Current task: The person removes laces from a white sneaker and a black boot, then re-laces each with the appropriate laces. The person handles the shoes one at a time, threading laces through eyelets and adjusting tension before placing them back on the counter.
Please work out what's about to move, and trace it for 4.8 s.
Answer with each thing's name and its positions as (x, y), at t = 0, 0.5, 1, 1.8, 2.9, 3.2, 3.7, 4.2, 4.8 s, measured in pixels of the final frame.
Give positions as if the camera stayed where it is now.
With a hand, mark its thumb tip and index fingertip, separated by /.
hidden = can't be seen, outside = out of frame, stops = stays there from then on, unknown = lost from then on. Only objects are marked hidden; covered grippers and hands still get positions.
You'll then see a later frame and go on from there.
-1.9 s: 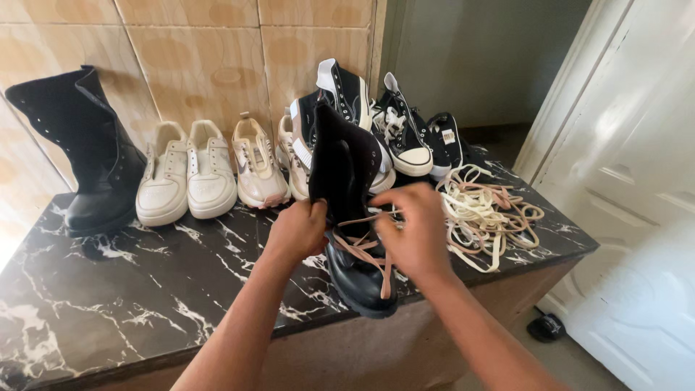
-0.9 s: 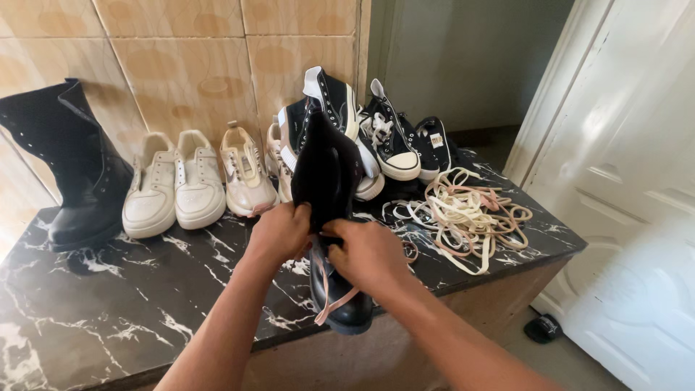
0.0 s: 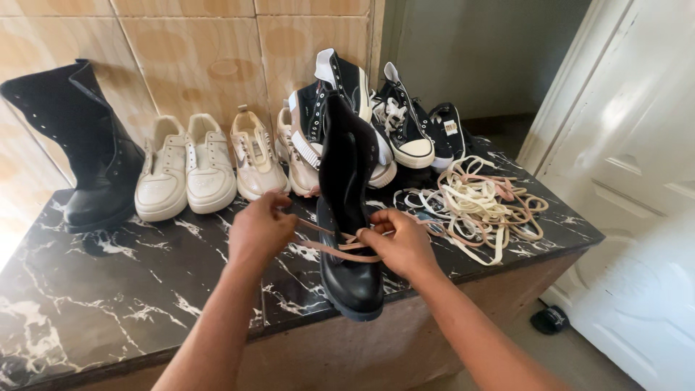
pink shoelace: (342, 248) (366, 254) (363, 249) (337, 240) (310, 236) (290, 249) (306, 250) (240, 246) (350, 254)
left hand: (294, 222)/(286, 202) (358, 253)/(357, 246) (353, 258)/(343, 257) (285, 233)/(294, 245) (205, 214)/(200, 208) (368, 234)/(365, 219) (214, 208)/(227, 221) (330, 212)/(309, 226) (321, 215)/(313, 213)
right hand: (358, 230)/(371, 219) (367, 219)/(372, 228) (372, 219)/(372, 214) (389, 216)/(387, 209) (379, 216)/(377, 209) (374, 221)/(374, 212) (380, 221)/(377, 212) (332, 242)/(340, 237) (386, 222)/(396, 209)

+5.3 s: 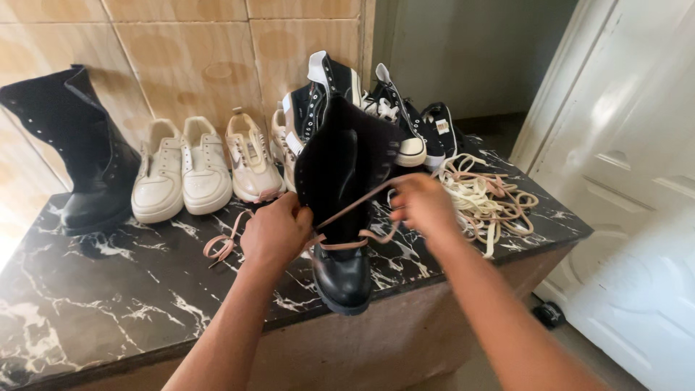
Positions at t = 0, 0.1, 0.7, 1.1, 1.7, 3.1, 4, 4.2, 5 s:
black leather boot: (338, 214) (336, 217) (333, 215) (339, 214) (333, 214) (329, 214) (331, 207) (339, 210) (350, 201)
pink shoelace: (342, 237) (353, 233) (342, 249) (240, 237) (264, 262) (278, 262) (376, 246) (372, 255) (466, 205)
left hand: (302, 212)/(297, 214) (303, 215)/(297, 214) (348, 254)/(334, 244) (339, 249)/(320, 258) (118, 263)/(113, 277) (257, 270)/(252, 275) (348, 216)/(353, 209) (364, 218)/(369, 210) (358, 212)/(375, 196)
right hand: (405, 184)/(397, 186) (461, 179)/(455, 181) (367, 216)/(372, 195) (351, 217)/(356, 216) (348, 219)/(351, 214) (347, 237)/(357, 212) (401, 220)/(397, 225) (368, 284)/(385, 276) (580, 170)/(565, 194)

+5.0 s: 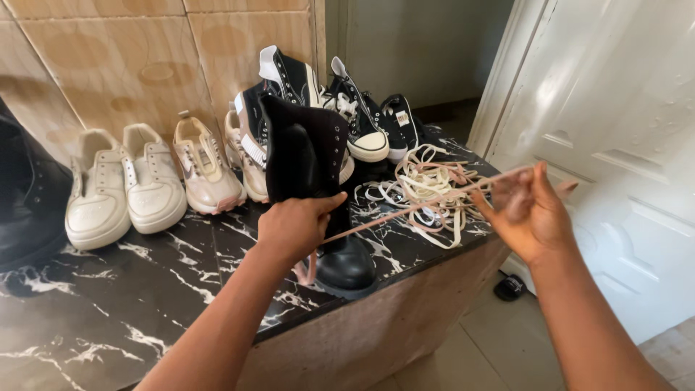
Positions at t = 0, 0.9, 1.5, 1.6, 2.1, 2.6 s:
black leather boot: (315, 204) (299, 212) (302, 213) (301, 213) (302, 214) (304, 208)
pink shoelace: (434, 202) (309, 253) (487, 165) (461, 187) (425, 185) (439, 169)
left hand: (325, 215)/(342, 197) (303, 217)/(317, 206) (302, 222)/(317, 207) (309, 226)/(320, 211) (338, 255)/(324, 238) (333, 250)/(316, 219)
right hand: (540, 161)/(528, 184) (316, 266)/(323, 265) (504, 136)/(492, 152) (461, 154)/(459, 165) (428, 203)/(417, 194) (339, 238)/(343, 215)

